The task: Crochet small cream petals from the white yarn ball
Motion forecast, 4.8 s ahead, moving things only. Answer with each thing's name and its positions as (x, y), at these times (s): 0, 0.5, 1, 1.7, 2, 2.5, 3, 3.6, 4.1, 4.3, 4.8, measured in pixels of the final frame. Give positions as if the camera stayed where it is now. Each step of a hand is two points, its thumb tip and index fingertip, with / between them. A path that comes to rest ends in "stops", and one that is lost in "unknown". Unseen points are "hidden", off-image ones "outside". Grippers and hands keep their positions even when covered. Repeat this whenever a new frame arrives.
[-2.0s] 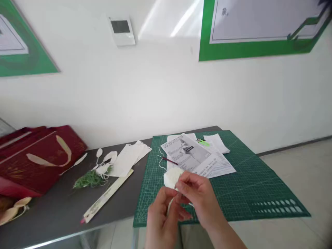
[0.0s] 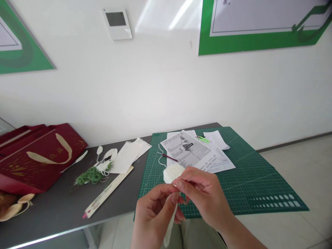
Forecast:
cream crocheted petal with wire and yarn tail: (170, 223) (174, 224) (174, 220) (170, 216) (165, 217) (161, 220) (169, 231) (168, 223) (162, 214) (160, 212) (156, 222)
left hand: (180, 193)/(181, 193) (178, 196)/(175, 202) (184, 199)/(180, 191) (175, 196)/(172, 190) (172, 192)/(170, 190) (174, 195)/(172, 194) (189, 219)/(185, 226) (188, 221)/(185, 231) (179, 207)/(174, 216) (175, 204)/(172, 207) (174, 202)/(173, 208)
right hand: (176, 183)/(176, 196) (175, 180)/(174, 193) (174, 179)/(174, 191) (175, 218)/(160, 187) (188, 207)/(186, 219) (187, 213)/(184, 227) (182, 191)/(189, 202) (173, 192)/(174, 194) (179, 200)/(181, 206) (184, 209)/(183, 220) (191, 218)/(185, 232)

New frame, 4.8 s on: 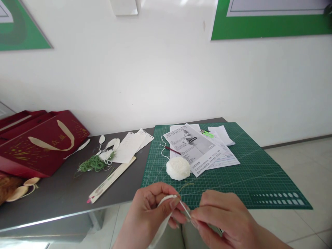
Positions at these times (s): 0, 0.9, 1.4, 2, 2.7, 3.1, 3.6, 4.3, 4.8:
cream crocheted petal with wire and yarn tail: (163, 214) (179, 212) (164, 207) (166, 198) (172, 212) (164, 196) (161, 203) (171, 196) (185, 206)
left hand: (183, 196)/(180, 201) (188, 212)/(188, 223) (180, 197)/(175, 207) (181, 192)/(180, 197) unknown
right hand: (201, 213)/(193, 226) (181, 191)/(183, 193) (178, 194)/(180, 192) (196, 208)/(201, 225) (177, 188)/(180, 192) (176, 204)/(180, 210) (198, 197)/(194, 210) (184, 174)/(189, 186) (189, 188)/(189, 197)

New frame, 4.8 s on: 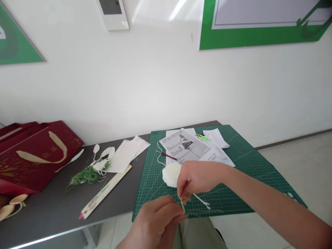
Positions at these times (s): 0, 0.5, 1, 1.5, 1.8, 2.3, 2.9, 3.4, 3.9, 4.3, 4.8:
cream crocheted petal with wire and yarn tail: (179, 216) (164, 205) (172, 212) (183, 234) (178, 233) (168, 223) (175, 211) (171, 220) (174, 210) (173, 211) (174, 214)
left hand: (180, 213)/(186, 222) (178, 200)/(179, 212) (186, 203)/(186, 213) (193, 206)/(191, 219) (188, 202)/(185, 210) (180, 191)/(178, 200) (190, 202)/(187, 216) (187, 196)/(184, 211) (181, 211)/(187, 217) (183, 210)/(183, 226) (187, 211)/(191, 225)
right hand: (183, 196)/(183, 206) (175, 235)/(177, 248) (188, 200)/(185, 200) (187, 194)/(182, 203) (181, 203)/(177, 196) (189, 215)/(179, 205) (184, 220)/(179, 191) (197, 216)/(186, 209) (189, 199)/(187, 208) (187, 199)/(191, 214) (192, 212)/(189, 214)

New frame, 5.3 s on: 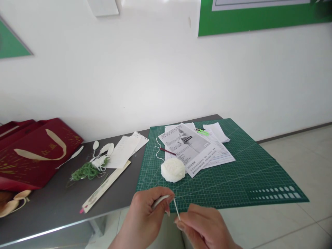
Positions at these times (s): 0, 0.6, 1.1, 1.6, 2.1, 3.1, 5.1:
cream crocheted petal with wire and yarn tail: (160, 201) (163, 220) (159, 206) (160, 215) (154, 209) (151, 205) (154, 214)
left hand: (169, 196)/(174, 205) (180, 218)/(182, 234) (170, 201)/(172, 212) (172, 213)/(179, 225) (166, 205)/(171, 213) (167, 200)/(168, 211) (168, 207)/(171, 221)
right hand: (178, 225)/(179, 238) (179, 189)/(181, 198) (171, 237)/outside (180, 186)/(182, 197) (172, 224)/(174, 240) (182, 200)/(183, 214) (199, 200)/(192, 195)

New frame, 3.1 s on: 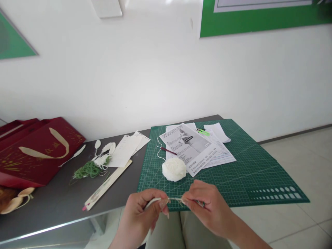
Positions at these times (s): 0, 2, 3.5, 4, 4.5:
cream crocheted petal with wire and yarn tail: (154, 202) (157, 210) (160, 220) (158, 222) (163, 229)
left hand: (169, 197)/(170, 208) (170, 204)/(174, 218) (177, 188)/(179, 200) (175, 196)/(172, 210) (185, 208)/(177, 227)
right hand: (184, 198)/(185, 211) (201, 198)/(195, 192) (180, 212)/(181, 219) (189, 227)/(182, 230) (194, 191)/(191, 197)

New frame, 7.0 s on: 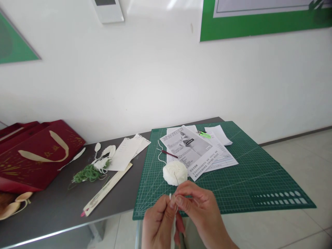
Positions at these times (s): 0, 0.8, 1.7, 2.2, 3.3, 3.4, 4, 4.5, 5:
cream crocheted petal with wire and yarn tail: (173, 221) (176, 209) (177, 209) (178, 205) (174, 248) (172, 248) (166, 231) (167, 227) (170, 247)
left hand: (177, 199)/(178, 221) (180, 204)/(180, 233) (179, 205)/(177, 237) (182, 200)/(178, 231) (189, 217)/(184, 243) (186, 215)/(182, 239) (186, 220)/(184, 236) (183, 213)/(182, 233) (190, 215)/(198, 229)
right hand: (178, 197)/(175, 207) (180, 199)/(179, 198) (190, 213)/(186, 227) (190, 213)/(187, 224) (184, 215)/(179, 212) (186, 210)/(183, 216) (213, 229)/(205, 240) (210, 240)/(198, 246) (197, 238)/(186, 235)

